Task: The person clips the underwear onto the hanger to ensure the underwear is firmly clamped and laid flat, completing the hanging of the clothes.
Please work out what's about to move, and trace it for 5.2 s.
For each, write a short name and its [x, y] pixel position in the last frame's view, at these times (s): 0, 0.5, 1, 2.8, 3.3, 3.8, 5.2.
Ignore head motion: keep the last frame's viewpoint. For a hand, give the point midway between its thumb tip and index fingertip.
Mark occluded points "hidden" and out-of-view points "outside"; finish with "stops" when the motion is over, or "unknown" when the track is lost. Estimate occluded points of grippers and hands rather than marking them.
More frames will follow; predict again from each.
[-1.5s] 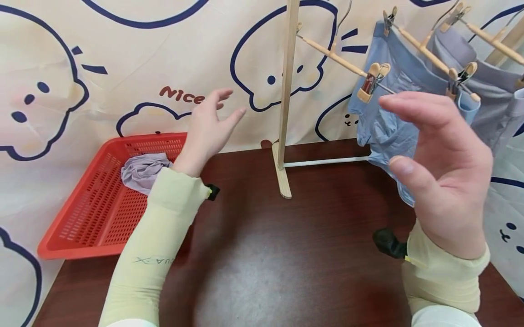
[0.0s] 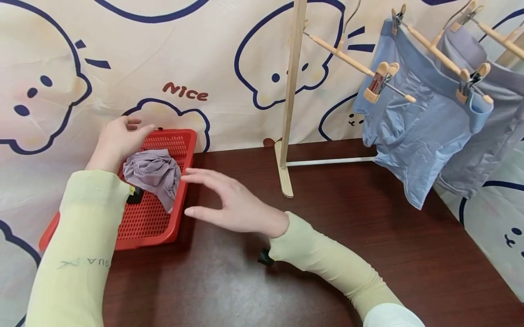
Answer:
lilac underwear: [154, 174] [154, 174] [157, 174] [162, 178] [167, 153] [181, 147] [229, 179]
left hand: [141, 121] [139, 150] [134, 165] [144, 154] [144, 126] [168, 112] [237, 146]
right hand: [180, 193] [159, 224] [160, 234] [162, 236] [162, 236] [165, 223] [238, 146]

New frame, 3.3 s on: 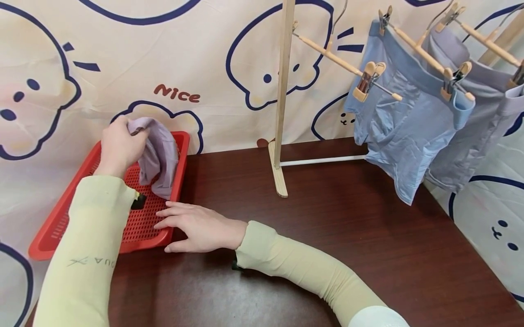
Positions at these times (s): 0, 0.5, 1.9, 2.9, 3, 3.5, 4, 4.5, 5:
lilac underwear: [159, 154] [172, 147] [222, 178] [267, 187] [269, 182] [270, 170] [266, 165] [259, 174] [264, 169]
left hand: [136, 129] [160, 114] [230, 147] [255, 188] [253, 189] [217, 156] [205, 131] [193, 127] [193, 131]
right hand: [156, 239] [159, 227] [231, 147] [262, 141] [269, 140] [300, 129] [306, 128] [296, 153] [335, 137]

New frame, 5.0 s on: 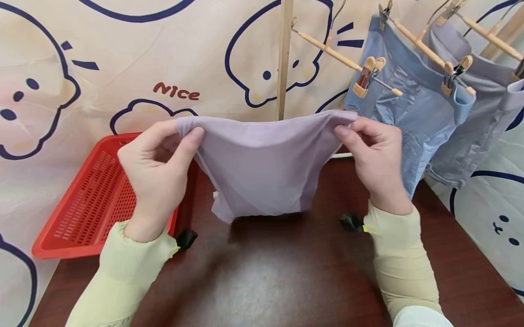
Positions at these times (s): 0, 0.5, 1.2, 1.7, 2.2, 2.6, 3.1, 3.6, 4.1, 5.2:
lilac underwear: [264, 165] [271, 227] [273, 246] [273, 243] [282, 244] [281, 228] [274, 239] [278, 250] [280, 252] [283, 251]
left hand: [192, 128] [214, 151] [237, 193] [255, 301] [261, 268] [257, 212] [243, 220] [255, 251] [258, 255] [256, 247]
right hand: [335, 133] [318, 151] [292, 169] [290, 211] [293, 211] [271, 268] [271, 288] [297, 195] [294, 190] [311, 216]

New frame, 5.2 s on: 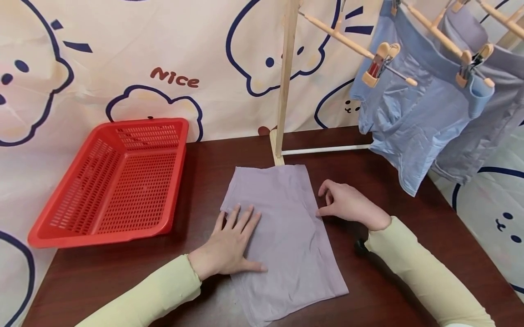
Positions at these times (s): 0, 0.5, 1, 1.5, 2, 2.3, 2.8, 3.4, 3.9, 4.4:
left hand: [256, 239] [245, 233] [250, 222] [257, 193] [264, 161] [265, 148] [272, 123] [278, 101] stops
right hand: [312, 208] [312, 268] [302, 252] [310, 189] [346, 125] [368, 100] [401, 49] [387, 11] [339, 24] [319, 27]

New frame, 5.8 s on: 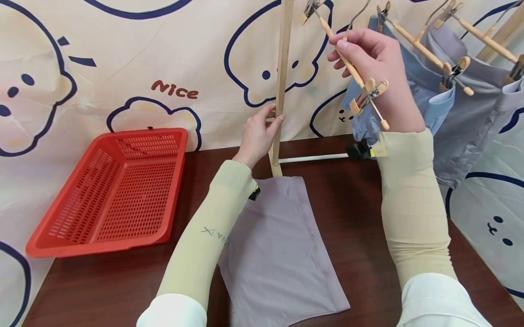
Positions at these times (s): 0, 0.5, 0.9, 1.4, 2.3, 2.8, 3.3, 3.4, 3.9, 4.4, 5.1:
wooden clip hanger: [343, 56] [341, 88] [334, 127] [325, 168] [316, 201] [314, 213] [317, 223] [317, 225] [317, 227] [319, 225] [321, 225]
left hand: [278, 111] [279, 111] [278, 111] [278, 111] [272, 126] [269, 170] [264, 210] [262, 214] unknown
right hand: [330, 45] [331, 81] [325, 118] [319, 161] [310, 200] [309, 212] [311, 223] [312, 225] [313, 227] [327, 216] [331, 214]

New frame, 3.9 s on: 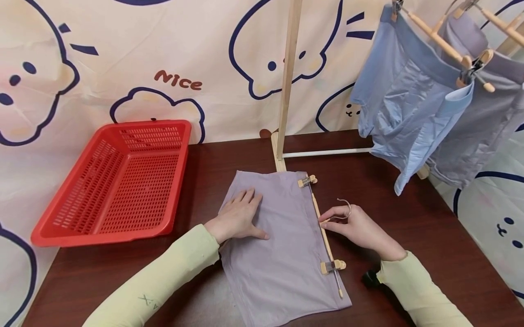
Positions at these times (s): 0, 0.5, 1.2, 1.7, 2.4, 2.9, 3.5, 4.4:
wooden clip hanger: [320, 223] [322, 222] [325, 221] [325, 220] [325, 220] [325, 220] [326, 221] [331, 222]
right hand: [316, 224] [331, 212] [335, 211] [336, 207] [327, 173] [316, 172] stops

